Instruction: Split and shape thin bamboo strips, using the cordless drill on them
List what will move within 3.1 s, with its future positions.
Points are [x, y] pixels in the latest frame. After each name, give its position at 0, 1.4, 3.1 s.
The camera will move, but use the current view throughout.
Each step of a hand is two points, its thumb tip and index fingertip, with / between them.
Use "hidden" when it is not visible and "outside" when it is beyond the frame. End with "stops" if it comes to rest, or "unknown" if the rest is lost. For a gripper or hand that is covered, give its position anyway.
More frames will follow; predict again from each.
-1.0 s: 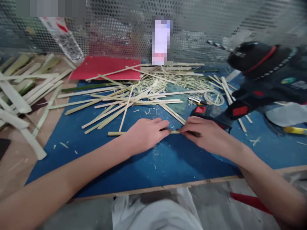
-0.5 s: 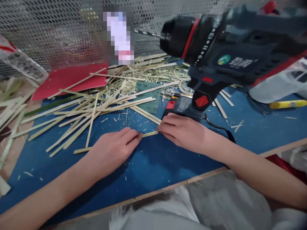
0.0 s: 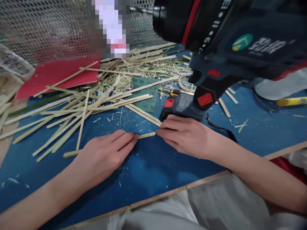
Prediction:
small bunch of thin bamboo strips: [118, 142] [110, 143] [103, 146]
left hand: [125, 146]/[138, 138] [130, 140]/[137, 140] [138, 138]/[143, 140]
right hand: [164, 136]/[163, 136] [155, 135]/[149, 138] [192, 111]/[194, 88]

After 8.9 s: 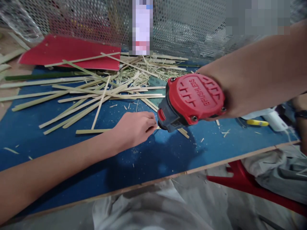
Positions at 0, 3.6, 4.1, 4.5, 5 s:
black and red cordless drill: hidden hidden [253, 92] [249, 100] [249, 100]
small bunch of thin bamboo strips: [118, 130] [121, 126] [121, 126] [110, 132] [88, 140]
left hand: [154, 125]/[152, 127] [153, 124]/[151, 125] [162, 132]/[157, 140] [159, 135]/[156, 141] [151, 135]/[152, 136]

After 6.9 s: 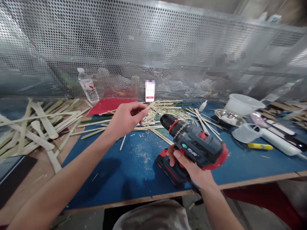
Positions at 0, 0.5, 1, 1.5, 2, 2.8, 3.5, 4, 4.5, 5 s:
small bunch of thin bamboo strips: [126, 121] [130, 124] [131, 119] [130, 121] [125, 125] [122, 130] [114, 138] [111, 139] [114, 127] [120, 121]
left hand: [150, 112]/[150, 113] [149, 108]/[151, 114] [151, 111]/[151, 114] [150, 112]/[149, 115] [149, 112]/[149, 115] [151, 115]/[152, 115] [149, 117]/[152, 117] [149, 116]/[151, 116] [143, 109]/[144, 109] [146, 107]/[147, 108]

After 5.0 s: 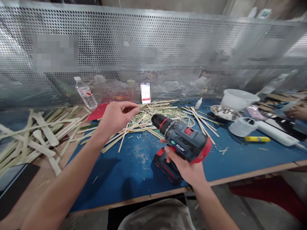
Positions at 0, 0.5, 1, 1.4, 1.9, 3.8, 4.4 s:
black and red cordless drill: [179, 144] [178, 145] [177, 145] [176, 146] [177, 146] [231, 130] [231, 130]
small bunch of thin bamboo strips: [114, 124] [108, 123] [109, 127] [108, 129] [108, 129] [135, 131] [138, 125]
left hand: [138, 109]/[140, 110] [139, 112]/[142, 113] [140, 113]/[143, 114] [143, 116]/[146, 117] [141, 114]/[144, 115] [152, 130]/[154, 131] [142, 109]/[149, 103]
right hand: [166, 147]/[168, 157] [166, 148]/[168, 155] [166, 147]/[168, 152] [165, 147]/[165, 145] [166, 145]/[169, 150] [215, 153]/[224, 143] [164, 107]/[161, 108]

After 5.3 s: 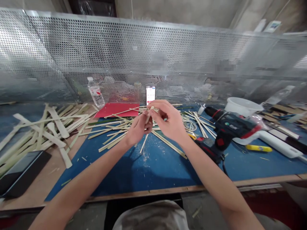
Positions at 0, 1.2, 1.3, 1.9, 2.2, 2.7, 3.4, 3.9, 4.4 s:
small bunch of thin bamboo strips: [147, 128] [148, 130] [148, 130] [150, 128] [150, 129] [151, 129] [149, 145] [147, 148] [148, 148]
left hand: [149, 109]/[149, 123] [147, 118]/[151, 126] [147, 119]/[152, 125] [154, 123]/[157, 130] [150, 122]/[154, 132] [151, 127]/[152, 138] [152, 122]/[152, 133] [155, 130]/[153, 137] [155, 132]/[154, 138]
right hand: [152, 111]/[148, 108] [150, 117]/[146, 104] [150, 118]/[146, 105] [154, 117]/[148, 103] [155, 115]/[149, 102] [154, 115]/[149, 104] [151, 117]/[148, 112] [178, 119]/[181, 118] [182, 121]/[184, 119]

